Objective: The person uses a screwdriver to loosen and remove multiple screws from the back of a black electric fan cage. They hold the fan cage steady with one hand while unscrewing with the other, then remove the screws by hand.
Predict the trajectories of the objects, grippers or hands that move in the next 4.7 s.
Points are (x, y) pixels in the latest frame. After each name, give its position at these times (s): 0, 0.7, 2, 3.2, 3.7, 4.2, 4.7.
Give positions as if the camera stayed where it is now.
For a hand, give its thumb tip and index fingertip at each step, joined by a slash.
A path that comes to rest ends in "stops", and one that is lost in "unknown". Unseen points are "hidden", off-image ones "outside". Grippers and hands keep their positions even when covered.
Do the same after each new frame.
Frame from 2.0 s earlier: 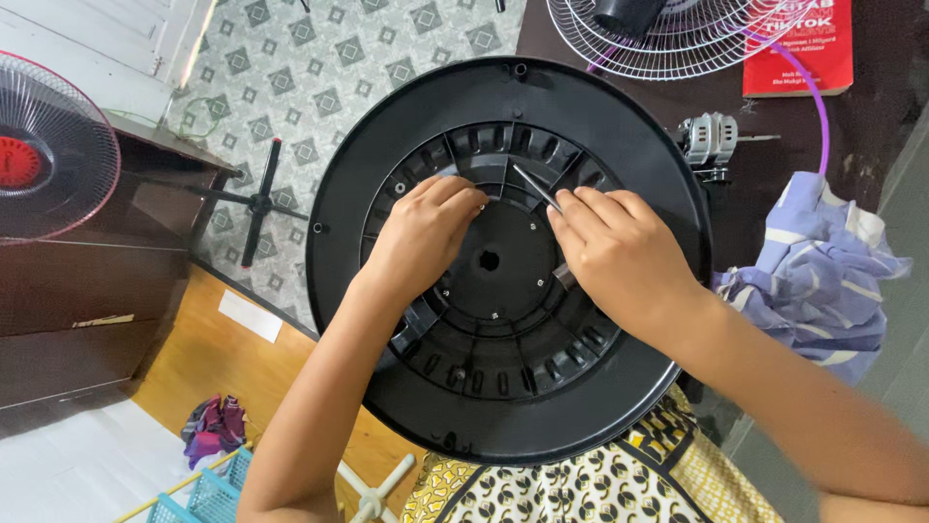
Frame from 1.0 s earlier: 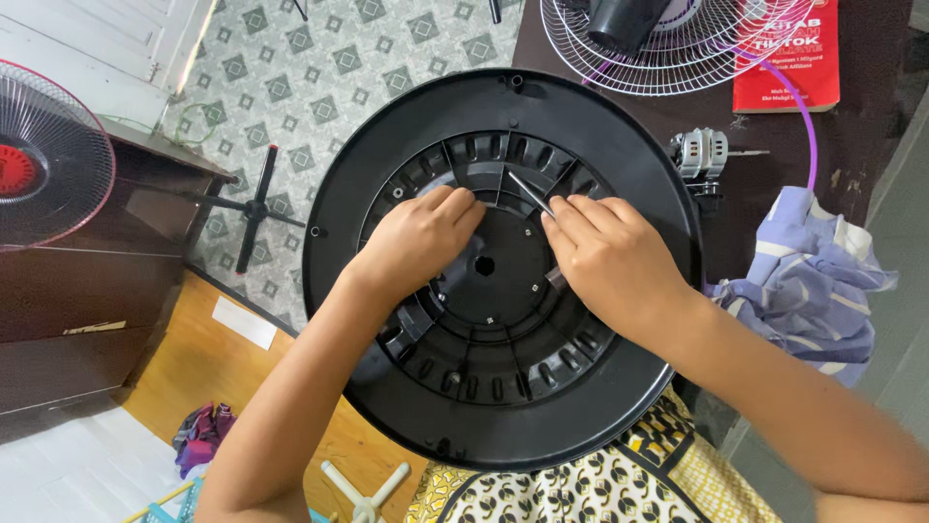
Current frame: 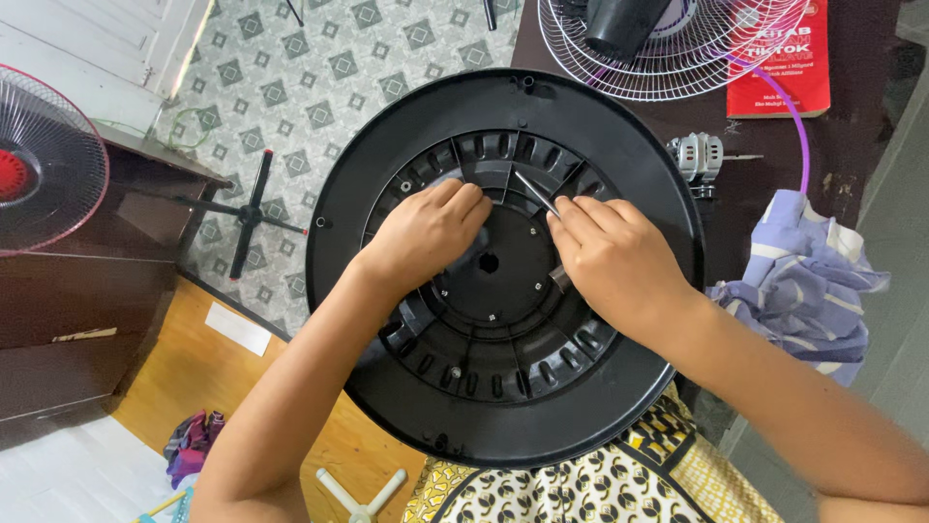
round black fan base: (499, 266) (501, 264) (497, 264) (426, 265) (421, 273) (418, 255) (449, 257)
T-handle metal screwdriver: (555, 211) (557, 212) (553, 213) (514, 198) (534, 199) (562, 170) (530, 187)
left hand: (467, 223)/(484, 202) (470, 225)/(486, 205) (354, 226)/(316, 172) (321, 294)/(290, 215) (334, 301)/(294, 222) (349, 328)/(299, 252) (364, 334)/(321, 261)
right hand: (568, 244)/(555, 215) (568, 240)/(559, 215) (579, 255)/(549, 216) (555, 237)/(504, 196) (600, 236)/(524, 197) (553, 173)/(556, 171) (544, 198)/(516, 158)

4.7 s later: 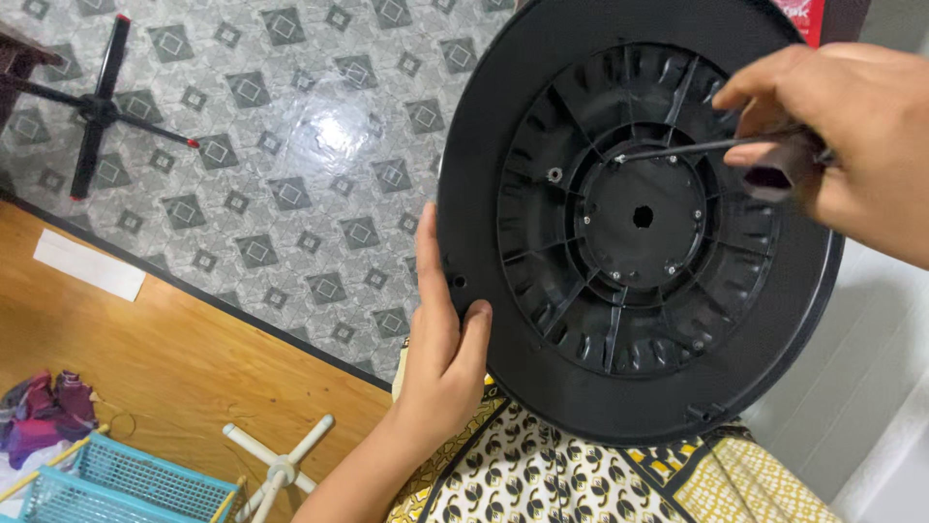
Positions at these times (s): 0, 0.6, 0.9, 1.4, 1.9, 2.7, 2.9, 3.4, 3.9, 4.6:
T-handle metal screwdriver: (733, 144) (743, 153) (751, 178) (758, 170) (754, 166) (754, 174) (750, 152) (755, 152) (747, 158) (738, 150)
left hand: (475, 308)/(420, 209) (477, 304)/(433, 207) (479, 302)/(434, 208) (482, 304)/(434, 213) (481, 308)/(432, 214) (481, 308)/(430, 214) (483, 309)/(431, 215) (480, 308)/(428, 215) (483, 308)/(426, 218) (476, 290)/(426, 187)
right hand: (740, 158)/(733, 107) (793, 195)/(736, 102) (823, 223)/(776, 139) (794, 207)/(807, 137) (826, 177)/(783, 130) (805, 188)/(794, 144) (819, 181)/(787, 123) (777, 181)/(785, 133) (824, 193)/(785, 130) (758, 162)/(740, 123)

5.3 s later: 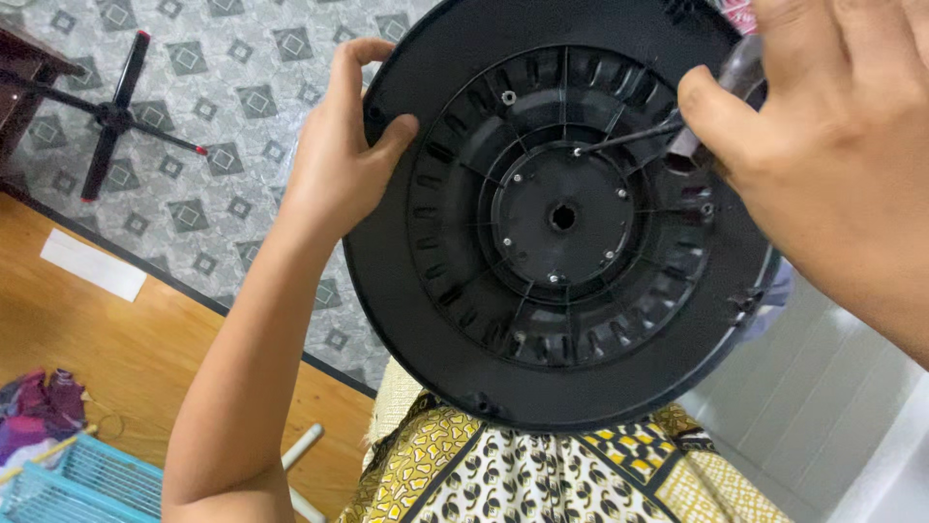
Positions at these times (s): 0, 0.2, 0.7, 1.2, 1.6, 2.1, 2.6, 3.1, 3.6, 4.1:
round black fan base: (562, 215) (539, 229) (360, 226) (339, 248) (496, 200) (490, 219) (482, 206) (480, 211) (484, 216) (478, 210)
T-handle metal screwdriver: (678, 126) (653, 182) (476, 246) (419, 256) (546, 231) (522, 253) (516, 237) (517, 231) (543, 209) (531, 226)
left hand: (403, 126)/(381, 55) (410, 105)/(388, 66) (175, 221)/(114, 189) (192, 302)/(150, 288) (356, 252)/(330, 236) (380, 255)/(363, 241) (370, 247)/(358, 225) (377, 261)/(383, 173) (372, 274)/(398, 193) (390, 231)/(389, 184)
right hand: (725, 146)/(712, 89) (687, 201)/(675, 164) (483, 275)/(469, 237) (434, 292)/(417, 253) (548, 249)/(551, 229) (518, 249)/(527, 247) (513, 239)/(519, 229) (522, 240)/(518, 227) (533, 215)/(531, 214) (521, 228)/(523, 220)

